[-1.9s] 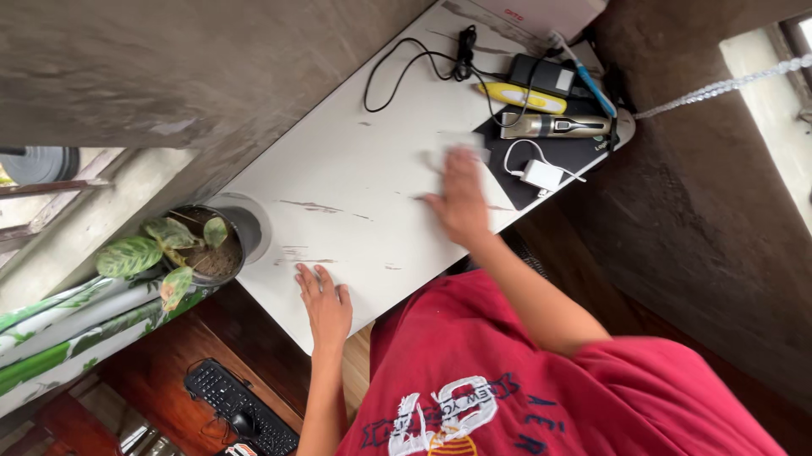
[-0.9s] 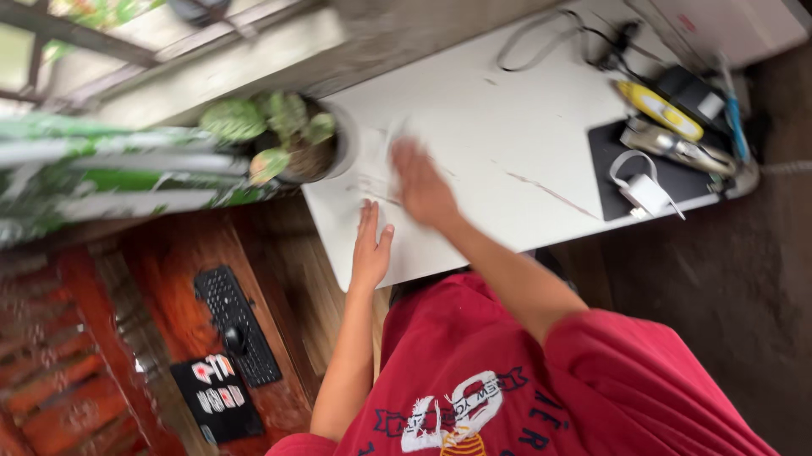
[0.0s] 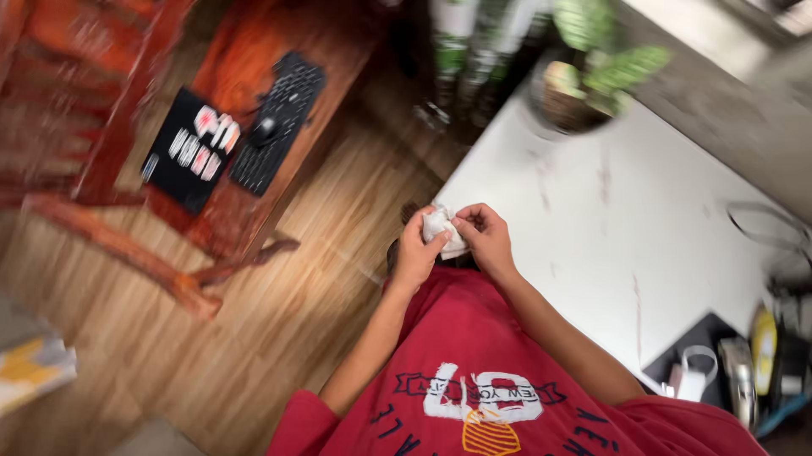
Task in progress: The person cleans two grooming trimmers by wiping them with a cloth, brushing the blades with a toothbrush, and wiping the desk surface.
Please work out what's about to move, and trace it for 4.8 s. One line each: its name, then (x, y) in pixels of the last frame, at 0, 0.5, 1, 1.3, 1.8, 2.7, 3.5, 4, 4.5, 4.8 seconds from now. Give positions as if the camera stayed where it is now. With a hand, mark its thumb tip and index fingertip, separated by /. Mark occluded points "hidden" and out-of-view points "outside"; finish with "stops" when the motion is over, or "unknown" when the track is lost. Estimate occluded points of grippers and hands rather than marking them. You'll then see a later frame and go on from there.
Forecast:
crumpled white wet wipe: (441, 229) (351, 302) (320, 318) (302, 328) (300, 293) hidden hidden hidden hidden hidden
white wet wipe: hidden hidden hidden hidden hidden hidden hidden (346, 421) (354, 379) (364, 375)
left hand: (448, 232)/(440, 212) (361, 309)/(347, 297) (321, 400)/(322, 394) (321, 393)/(327, 389) (335, 380)/(337, 373) (359, 373)/(360, 369) (353, 353)/(354, 350) (352, 380)/(359, 380) (380, 360)/(385, 362) (382, 360)/(388, 364)
right hand: (456, 220)/(457, 218) (350, 307)/(350, 296) (317, 315)/(320, 308) (296, 323)/(302, 315) (294, 277)/(296, 276) (346, 407)/(348, 402) (385, 393)/(383, 389) (337, 418)/(336, 420) (362, 392)/(368, 390) (367, 372)/(376, 379)

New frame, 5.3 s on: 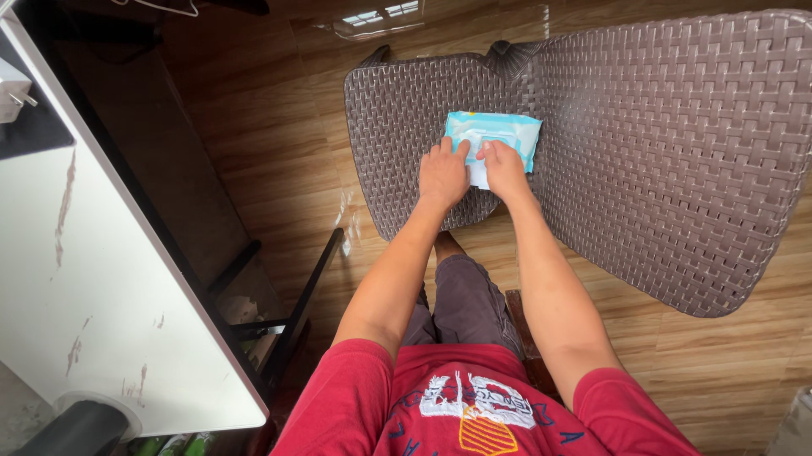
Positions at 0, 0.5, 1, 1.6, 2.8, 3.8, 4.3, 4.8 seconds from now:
white wet wipe: (514, 169) (516, 165) (519, 162) (497, 202) hidden (298, 436) (203, 412) (188, 307)
blue pack of wet wipes: (492, 142) (488, 145) (462, 154) (462, 165) (476, 177) (598, 385) stops
left hand: (465, 169)/(465, 145) (460, 176)/(461, 147) (463, 184)/(466, 159) (457, 199)/(461, 189) (462, 165)/(447, 142) (296, 431)/(294, 428) (171, 437)/(166, 414) (140, 204)/(109, 169)
right hand: (487, 144)/(479, 157) (479, 135)/(478, 154) (506, 158)/(505, 156) (475, 208)/(484, 192) (475, 168)/(492, 163) (311, 433)/(310, 413) (230, 387)/(232, 375) (189, 285)/(178, 270)

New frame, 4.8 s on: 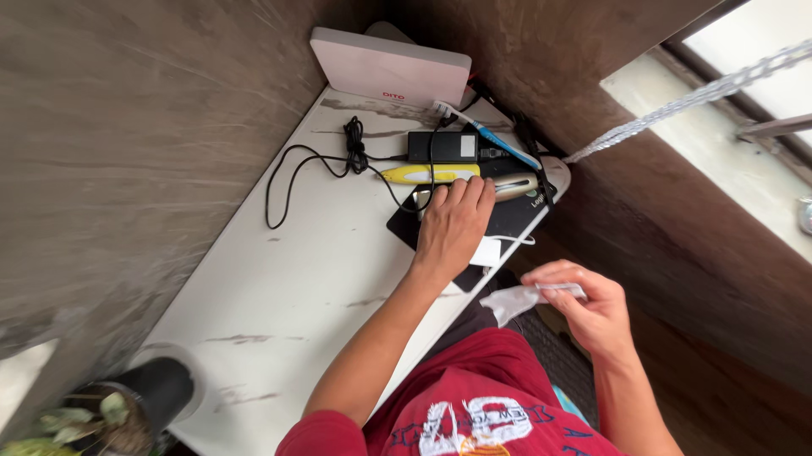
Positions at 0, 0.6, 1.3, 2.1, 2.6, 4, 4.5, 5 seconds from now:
white wet wipe: (520, 300) (515, 290) (518, 316) (504, 317) (498, 322) (499, 319) (501, 332) (493, 295)
gold and black hair trimmer: (488, 189) (485, 276) (485, 329) (512, 339) (509, 342) (499, 328) (502, 334) (506, 333)
left hand: (483, 211)/(486, 182) (491, 323)/(496, 298) (489, 358)/(484, 323) (503, 355)/(497, 330) (502, 352)/(492, 326) (496, 333)/(484, 306) (487, 350)/(487, 314) (498, 346)/(489, 316)
right hand: (543, 293)/(536, 280) (531, 284)/(534, 279) (543, 330)/(534, 327) (504, 329)/(513, 327) (498, 328)/(505, 323) (503, 329)/(501, 325) (504, 335)/(507, 331) (495, 302)/(495, 298)

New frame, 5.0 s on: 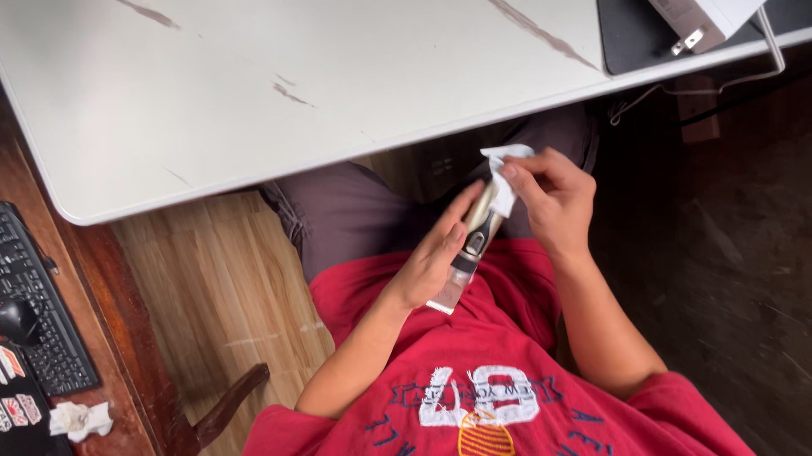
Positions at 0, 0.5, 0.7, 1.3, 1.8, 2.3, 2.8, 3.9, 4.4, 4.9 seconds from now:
white wet wipe: (505, 175) (495, 178) (498, 174) (499, 172) (462, 260) (477, 229) outside (540, 3) stops
gold and black hair trimmer: (475, 241) (467, 245) (471, 240) (468, 238) (445, 213) (429, 212) (448, 200) (485, 250) (497, 258) (481, 275)
left hand: (461, 224)/(480, 185) (475, 233)/(486, 202) (475, 229)/(487, 198) (479, 225)/(482, 216) (422, 183)/(455, 216) (396, 184)/(435, 203) (408, 175)/(417, 153) (508, 278)/(501, 225) (531, 279)/(513, 243) (521, 284)/(494, 236)
right hand: (509, 171)/(514, 165) (494, 170)/(493, 166) (494, 165)/(495, 159) (494, 168)/(495, 163) (452, 259)/(458, 253) (474, 222)/(480, 220) outside (646, 202)/(668, 178) outside outside

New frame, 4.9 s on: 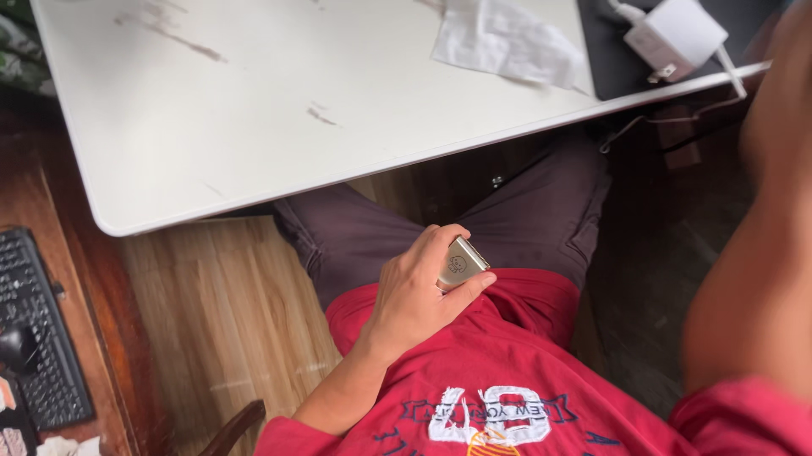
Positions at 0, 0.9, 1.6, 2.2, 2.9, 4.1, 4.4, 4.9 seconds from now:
gold and black hair trimmer: (454, 269) (275, 160) (275, 161) (277, 154) (270, 150) (286, 146) stops
blue and white toothbrush: (668, 17) (387, 171) (371, 146) (364, 138) (376, 150) (393, 154) (396, 152) (386, 134)
left hand: (490, 276)/(464, 234) (356, 152)/(316, 121) (360, 148)/(313, 127) (358, 143)/(313, 120) (352, 139)/(310, 114) (351, 150)/(319, 125) (351, 152)/(321, 125) (350, 152)/(315, 127)
right hand: (761, 58)/(732, 74) (428, 212)/(415, 169) (414, 184)/(399, 142) (409, 177)/(395, 134) (422, 192)/(404, 151) (455, 181)/(412, 154) (471, 177)/(414, 150) (429, 168)/(404, 127)

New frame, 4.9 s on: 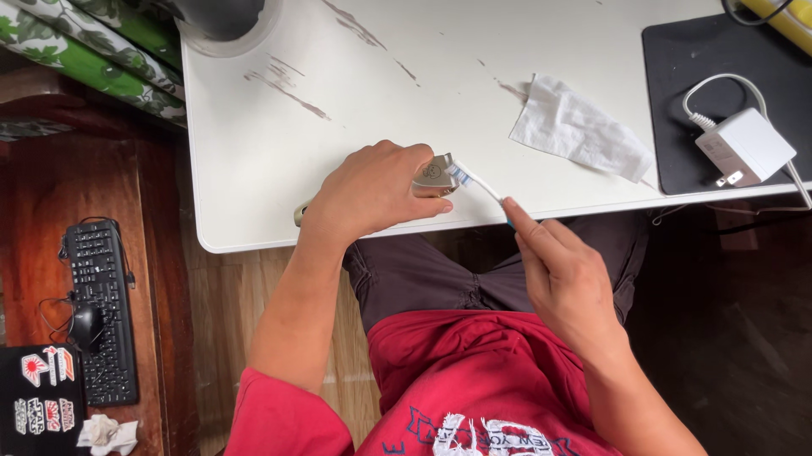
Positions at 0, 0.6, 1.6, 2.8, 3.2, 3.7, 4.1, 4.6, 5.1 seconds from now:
white wet wipe: (579, 129) (579, 129) (579, 129) (579, 129) (634, 210) (534, 289) (521, 294) (524, 289) (497, 314)
gold and black hair trimmer: (387, 193) (384, 205) (379, 206) (486, 286) (493, 292) (510, 315) (502, 325) (508, 320) (503, 288)
blue and white toothbrush: (506, 209) (501, 214) (504, 248) outside (709, 102) stops
left hand: (445, 209)/(415, 180) (461, 213)/(422, 180) (459, 209)/(421, 179) (516, 297)/(501, 235) (520, 297)/(502, 243) (519, 322)/(517, 263) (493, 323)/(512, 272) (493, 327)/(516, 265) (479, 299)/(501, 243)
right hand: (522, 239)/(509, 199) (523, 262)/(496, 211) (515, 280)/(499, 235) (674, 50)/(677, 29) (637, 196)/(657, 188) (533, 289)/(543, 275) (531, 302)/(528, 296) (517, 287)/(527, 281) (496, 307)/(506, 310)

